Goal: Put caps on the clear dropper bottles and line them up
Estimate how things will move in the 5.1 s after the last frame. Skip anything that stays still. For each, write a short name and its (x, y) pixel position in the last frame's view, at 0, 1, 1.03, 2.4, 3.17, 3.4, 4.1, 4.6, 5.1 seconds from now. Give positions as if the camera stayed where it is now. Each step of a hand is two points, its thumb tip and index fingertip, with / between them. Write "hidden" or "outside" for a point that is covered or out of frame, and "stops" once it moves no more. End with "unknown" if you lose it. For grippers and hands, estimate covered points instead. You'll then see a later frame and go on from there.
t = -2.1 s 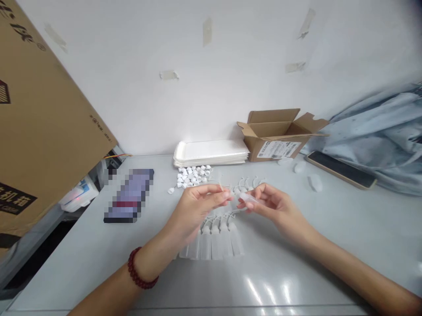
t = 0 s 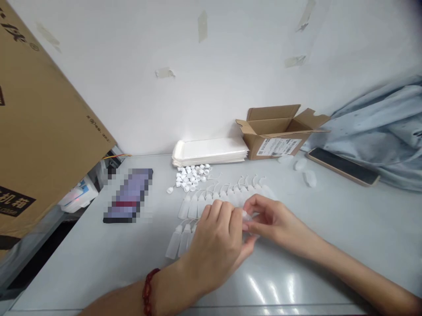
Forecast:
clear dropper bottle: (247, 218) (249, 228) (249, 228) (245, 236) stops
clear dropper bottle: (310, 178) (310, 178) (310, 178) (310, 178) (309, 171) (306, 176) (269, 181) (245, 202) (248, 204)
clear tethered tip cap: hidden hidden hidden hidden hidden (211, 182) (222, 184) (233, 185) (235, 183)
left hand: (247, 230)/(243, 222) (259, 245)/(248, 228) (259, 246)/(249, 229) (242, 267)/(231, 240) (197, 181)/(207, 177) (199, 184)/(212, 182) (217, 186)/(218, 180) (230, 191)/(231, 186) (238, 198)/(238, 192)
right hand: (241, 226)/(246, 217) (244, 232)/(252, 226) (244, 233)/(252, 228) (245, 230)/(244, 224) (299, 172)/(300, 166) (297, 176)/(297, 173) (268, 180)/(266, 172) (252, 204)/(258, 202) (254, 201)/(259, 203)

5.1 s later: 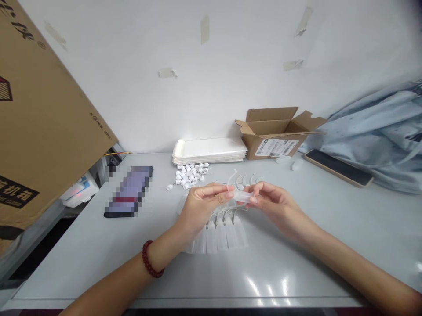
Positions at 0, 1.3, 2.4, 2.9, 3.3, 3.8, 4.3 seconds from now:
clear dropper bottle: (243, 197) (247, 209) (250, 231) (252, 235) (253, 235) (252, 233) (251, 231)
clear tethered tip cap: (233, 181) hidden hidden hidden hidden hidden (244, 211)
left hand: (235, 195)/(236, 189) (252, 223)/(252, 200) (250, 245)/(257, 217) (251, 250)/(257, 224) (251, 249)/(256, 225) (249, 246)/(253, 223) (223, 193)/(224, 185)
right hand: (251, 198)/(256, 200) (246, 205)/(243, 203) (258, 228)/(258, 240) (259, 230)/(266, 242) (257, 229)/(266, 241) (256, 228)/(263, 239) (265, 198)/(273, 210)

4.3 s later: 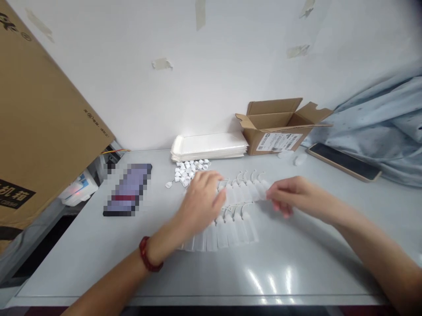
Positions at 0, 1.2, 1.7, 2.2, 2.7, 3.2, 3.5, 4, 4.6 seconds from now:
clear dropper bottle: (300, 159) (294, 167) (255, 183) (246, 193) (244, 197) (244, 199) (244, 200) (249, 202) (266, 235)
clear tethered tip cap: hidden (198, 173) (226, 182) (241, 203) (235, 193) (231, 189) (229, 188) (241, 172) (247, 187)
left hand: (223, 190)/(224, 181) (190, 171)/(204, 166) (222, 183)/(219, 181) (234, 194)/(234, 191) (235, 192)/(239, 190) (240, 198)/(241, 189) (239, 198)/(238, 189) (249, 212)/(256, 192) (273, 257)/(272, 219)
right hand: (266, 194)/(274, 207) (297, 169)/(288, 165) (258, 186)/(252, 179) (251, 197)/(242, 188) (249, 203)/(239, 194) (247, 207)/(240, 187) (246, 208)/(237, 191) (247, 204)/(246, 194) (268, 228)/(272, 232)

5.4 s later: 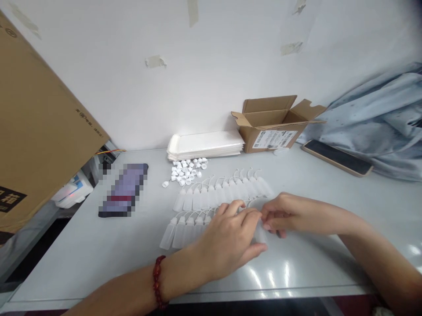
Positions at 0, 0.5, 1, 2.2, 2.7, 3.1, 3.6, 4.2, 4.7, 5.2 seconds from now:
clear dropper bottle: (282, 151) (282, 151) (282, 151) (281, 152) (259, 153) (227, 176) (226, 182) stops
clear dropper bottle: (168, 234) (168, 234) (168, 234) (164, 219) (153, 219) stops
clear tethered tip cap: hidden hidden hidden (194, 171) (194, 172) (206, 175) (210, 175) (218, 178) (220, 189) (219, 179)
left hand: (266, 251)/(262, 224) (267, 250)/(258, 222) (264, 245)/(254, 218) (192, 170)/(201, 167) (193, 171)/(196, 170) (203, 179)/(202, 180) (207, 189)/(205, 189) (213, 191)/(210, 190) (219, 195)/(219, 175) (214, 189)/(215, 176)
right hand: (266, 226)/(272, 235) (262, 221)/(264, 230) (260, 219)/(260, 226) (285, 159)/(273, 153) (262, 155)/(264, 150) (237, 182)/(245, 184) (234, 189)/(236, 183) (237, 185)/(238, 180) stops

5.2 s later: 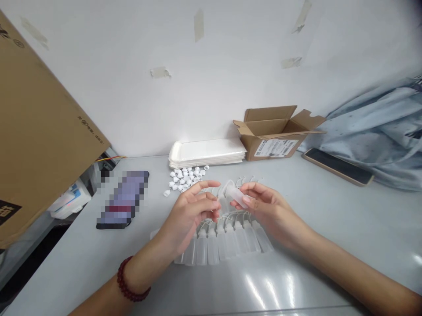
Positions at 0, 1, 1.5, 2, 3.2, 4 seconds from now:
clear dropper bottle: (236, 194) (235, 195) (234, 198) (232, 204) stops
clear dropper bottle: (156, 234) (156, 234) (156, 234) (156, 234) (165, 240) (169, 246)
clear tethered tip cap: (224, 190) (221, 198) (221, 195) (215, 197) (226, 192) (226, 193)
left hand: (220, 201)/(220, 186) (220, 207)/(226, 191) (224, 203)/(228, 195) (227, 202)/(226, 198) (165, 224)/(166, 224) (174, 225)/(175, 225)
right hand: (243, 197)/(242, 193) (242, 197)/(242, 195) (241, 200)/(241, 197) (236, 207)/(238, 201) (237, 208)/(229, 196) (236, 209)/(228, 198)

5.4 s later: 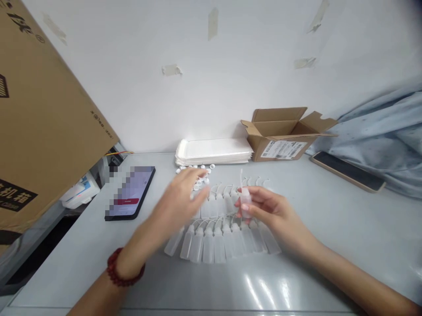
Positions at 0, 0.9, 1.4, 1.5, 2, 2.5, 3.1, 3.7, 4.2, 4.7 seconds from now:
clear dropper bottle: (245, 204) (242, 199) (242, 206) (239, 205) (241, 209) (246, 210) (247, 211) (247, 212) (249, 211) (244, 212)
clear tethered tip cap: (242, 178) (230, 192) hidden hidden hidden (222, 206) (223, 207) (224, 208) (225, 211) hidden
white needle cap: hidden (227, 202) (231, 204) (228, 199) (233, 208) stops
left hand: (206, 190)/(206, 178) (232, 202)/(232, 201) (228, 197)/(225, 198) (225, 195)/(223, 196) (233, 201)/(234, 209) (237, 213)/(239, 214) (236, 213)/(240, 213) (238, 212)/(238, 219) (237, 215)/(241, 219) (236, 204)/(226, 229)
right hand: (242, 206)/(237, 196) (242, 210)/(238, 192) (239, 215)/(233, 199) (239, 215)/(234, 199) (244, 214)/(234, 200) (243, 216)/(240, 207) (244, 217)/(239, 207) (245, 218)/(237, 210) (244, 218)/(241, 207) (244, 219)/(236, 204)

